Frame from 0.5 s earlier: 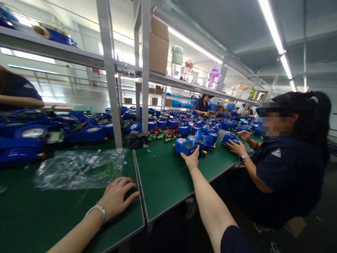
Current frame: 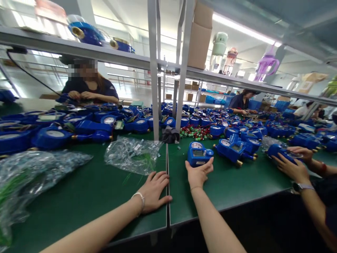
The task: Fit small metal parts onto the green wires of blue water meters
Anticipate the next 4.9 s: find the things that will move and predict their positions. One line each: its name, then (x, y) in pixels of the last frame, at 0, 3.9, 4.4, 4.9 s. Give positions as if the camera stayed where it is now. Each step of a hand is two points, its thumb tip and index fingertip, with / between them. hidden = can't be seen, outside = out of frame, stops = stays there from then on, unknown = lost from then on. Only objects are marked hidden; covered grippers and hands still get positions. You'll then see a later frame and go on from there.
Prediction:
left hand: (172, 199)/(170, 185) (181, 160)/(191, 146) (192, 161)/(203, 151) (195, 173)/(197, 175)

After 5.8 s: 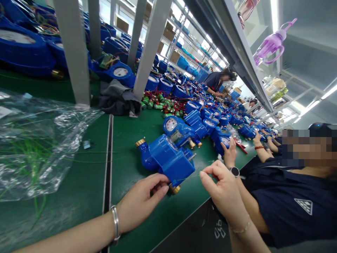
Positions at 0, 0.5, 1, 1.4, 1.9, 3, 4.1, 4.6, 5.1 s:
left hand: (170, 187)/(172, 186) (169, 187)/(172, 186) (169, 187)/(172, 187) (155, 200)/(154, 210) (147, 246)/outside (164, 205)/(163, 215) (164, 207)/(162, 217) (165, 208)/(163, 216) (166, 211)/(165, 215)
right hand: (203, 174)/(203, 181) (205, 173)/(204, 181) (197, 173)/(197, 180) (186, 189)/(184, 180) (187, 205)/(185, 198) (188, 215)/(186, 206) (184, 218)/(186, 206) (183, 218)/(186, 205) (176, 222)/(184, 202)

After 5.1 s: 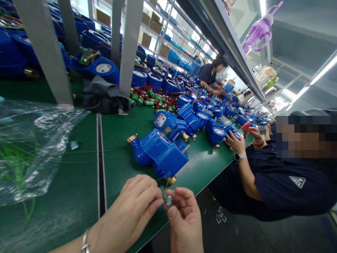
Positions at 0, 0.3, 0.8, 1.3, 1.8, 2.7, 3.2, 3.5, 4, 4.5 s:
small pale blue seal with green wire: (169, 201) (168, 200) (169, 198) (171, 196) (169, 198) (168, 198) (162, 205) (164, 209) (164, 204) (164, 199)
left hand: (160, 202)/(159, 206) (166, 197)/(167, 183) (168, 200)/(176, 194) (171, 198)/(172, 206) (172, 198)/(170, 210) (173, 198)/(169, 216) (166, 193)/(155, 210) (170, 195)/(167, 216) (167, 192)/(160, 211) (168, 188)/(157, 206)
right hand: (170, 211)/(178, 192) (166, 213)/(179, 188) (170, 213)/(184, 188) (175, 206)/(169, 198) (173, 206)/(166, 203) (169, 208)/(159, 208) (167, 214)/(161, 208) (166, 214)/(163, 202) (168, 206)/(161, 213) (164, 211)/(161, 202)

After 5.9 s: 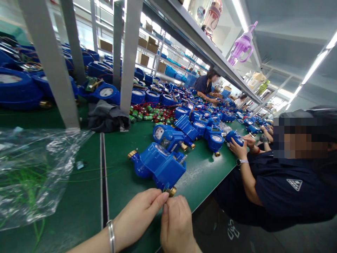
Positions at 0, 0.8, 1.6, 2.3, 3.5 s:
left hand: (168, 193)/(161, 210) (171, 186)/(169, 201) (169, 186)/(164, 200) (163, 178)/(159, 198) (173, 180)/(166, 195)
right hand: (167, 209)/(162, 209) (168, 205)/(162, 203) (169, 199)/(162, 203) (171, 192)/(165, 202) (167, 198)/(164, 195)

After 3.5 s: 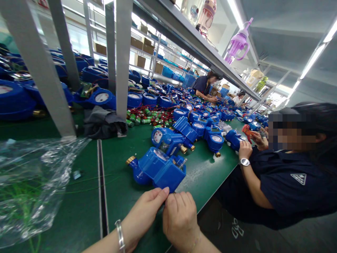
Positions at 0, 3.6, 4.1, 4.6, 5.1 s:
blue water meter: (168, 141) (168, 141) (168, 141) (168, 141) (173, 175)
left hand: (173, 186)/(167, 202) outside/(147, 234) unknown

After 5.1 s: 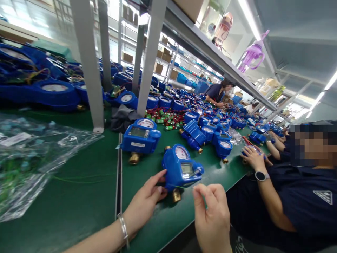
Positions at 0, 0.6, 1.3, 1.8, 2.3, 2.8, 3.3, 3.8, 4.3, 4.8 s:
blue water meter: (181, 171) (181, 166) (179, 164) stops
small pale blue seal with green wire: hidden hidden hidden hidden hidden (190, 193) (185, 194) (184, 193) (183, 195) (179, 195)
left hand: (164, 183)/(167, 172) (174, 179)/(178, 185) (175, 181)/(179, 185) (161, 204)/(162, 206) unknown
right hand: (196, 193)/(194, 189) (205, 174)/(204, 178) (198, 178)/(195, 179) (201, 188)/(191, 177) (190, 194)/(191, 194) (193, 195)/(194, 188) (185, 201)/(188, 192) (184, 200)/(189, 190) (179, 203)/(189, 188) (174, 203)/(190, 188)

